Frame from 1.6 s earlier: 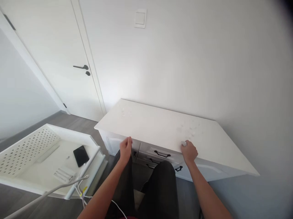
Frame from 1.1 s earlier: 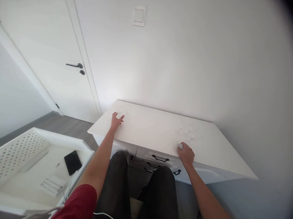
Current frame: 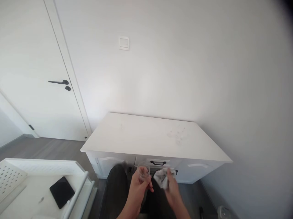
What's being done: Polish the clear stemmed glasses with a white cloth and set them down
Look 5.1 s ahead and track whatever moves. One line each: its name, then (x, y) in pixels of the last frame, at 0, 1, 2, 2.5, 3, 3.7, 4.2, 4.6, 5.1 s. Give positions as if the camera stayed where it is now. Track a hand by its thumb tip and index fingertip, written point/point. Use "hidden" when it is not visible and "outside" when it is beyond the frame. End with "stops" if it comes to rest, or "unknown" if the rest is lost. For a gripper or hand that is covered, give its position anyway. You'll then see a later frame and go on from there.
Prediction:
white cloth: (162, 178) (143, 212) (154, 200) (141, 197) (146, 200) (164, 182) (150, 208) outside (147, 214)
clear stemmed glass: (143, 173) (129, 195) (134, 188) (135, 197) (135, 206) (139, 193) hidden hidden hidden
left hand: (153, 174)/(149, 173) (141, 200)/(134, 203) (136, 196)/(135, 187) unknown
right hand: (169, 167)/(161, 170) (147, 198)/(143, 196) (163, 187)/(160, 183) outside/(139, 191) (143, 214)/(137, 193) (172, 182)/(168, 175) (164, 193)/(152, 197) outside outside

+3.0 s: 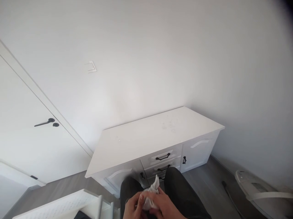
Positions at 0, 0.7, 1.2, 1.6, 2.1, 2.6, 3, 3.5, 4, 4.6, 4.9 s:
white cloth: (152, 193) (165, 171) (155, 198) (164, 205) (149, 204) (152, 198) (144, 202) (142, 201) (151, 194) (147, 196) (154, 188)
clear stemmed glass: (146, 204) (149, 191) hidden hidden hidden hidden hidden hidden (144, 194) (144, 199) (144, 191)
left hand: (143, 192)/(150, 198) (146, 194)/(146, 190) unknown
right hand: (151, 207)/(141, 191) (170, 167)/(168, 164) (164, 180)/(155, 188) (158, 214)/(154, 214) (155, 216)/(151, 209) (152, 206)/(147, 204) (148, 209)/(142, 208) (144, 208)/(142, 206) (145, 200)/(142, 194) (146, 202)/(142, 193) (154, 179)/(150, 180)

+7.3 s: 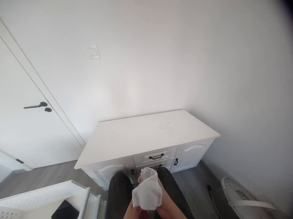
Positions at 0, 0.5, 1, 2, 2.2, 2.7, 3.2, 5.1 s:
white cloth: (147, 190) (150, 185) (144, 211) (138, 216) (137, 217) (149, 177) (144, 175) (178, 159)
clear stemmed glass: hidden hidden (135, 203) (137, 210) (131, 200) (136, 191) (141, 197) (168, 142)
right hand: (147, 173)/(142, 177) (145, 185)/(149, 180) (139, 204)/(139, 199) unknown

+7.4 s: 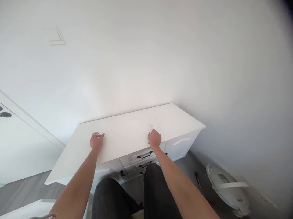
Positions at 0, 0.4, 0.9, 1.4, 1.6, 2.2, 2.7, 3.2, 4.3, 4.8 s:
white cloth: (151, 133) (151, 133) (152, 133) (151, 133) (151, 133) (151, 133) (151, 133) (151, 133) (148, 138) (158, 182)
clear stemmed glass: (98, 133) (98, 134) (99, 134) (99, 134) (99, 134) (99, 134) (99, 134) (99, 134) (121, 147) (137, 162)
left hand: (103, 134)/(100, 134) (104, 134)/(102, 135) (104, 135)/(102, 136) (104, 135)/(102, 136) (104, 135)/(102, 136) (104, 135)/(101, 136) (104, 135)/(102, 136) (104, 135)/(102, 136) (127, 144)/(129, 150) (141, 167)/(142, 170)
right hand: (149, 132)/(152, 133) (149, 133)/(152, 133) (150, 133)/(152, 133) (150, 133)/(152, 133) (150, 133)/(152, 133) (150, 133)/(151, 134) (150, 133)/(151, 134) (150, 133)/(152, 134) (146, 138)/(147, 139) (161, 176)/(163, 181)

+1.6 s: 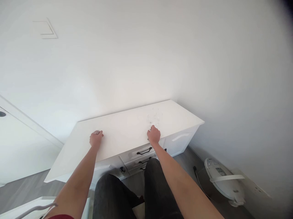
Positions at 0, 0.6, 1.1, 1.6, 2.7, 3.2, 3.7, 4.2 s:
white cloth: (150, 130) (150, 130) (150, 130) (150, 130) (147, 135) (157, 177) (155, 175) (166, 183)
clear stemmed glass: (97, 131) (97, 131) (97, 132) (97, 132) (120, 143) (135, 157) (134, 170) (145, 189)
left hand: (102, 132)/(100, 134) (102, 132)/(100, 134) (103, 133)/(100, 133) (102, 132)/(100, 133) (126, 141)/(128, 147) (140, 163)/(141, 166) (139, 176)/(133, 173) (147, 184)/(143, 188)
right hand: (149, 130)/(151, 130) (149, 130)/(150, 130) (149, 130)/(150, 130) (149, 130)/(150, 130) (145, 135)/(146, 136) (160, 171)/(162, 175) (158, 171)/(160, 172) (169, 177)/(168, 174)

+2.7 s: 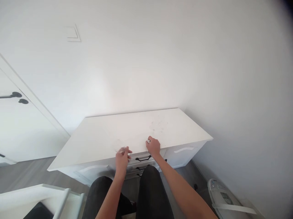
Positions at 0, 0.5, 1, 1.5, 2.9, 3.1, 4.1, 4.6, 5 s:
white cloth: (149, 141) (153, 188) (151, 186) (162, 197) (140, 212) outside outside outside outside
clear stemmed glass: (121, 147) (126, 170) (127, 180) (139, 193) (125, 216) outside outside outside outside
left hand: (127, 144)/(129, 150) (138, 172)/(138, 174) (134, 184)/(129, 179) (141, 195)/(137, 198) (129, 218)/(126, 212) outside/(126, 216) (104, 211)/outside outside outside
right hand: (147, 141)/(148, 142) (157, 184)/(158, 188) (155, 183)/(157, 183) (165, 191)/(165, 188) outside/(144, 201) outside/(139, 194) unknown

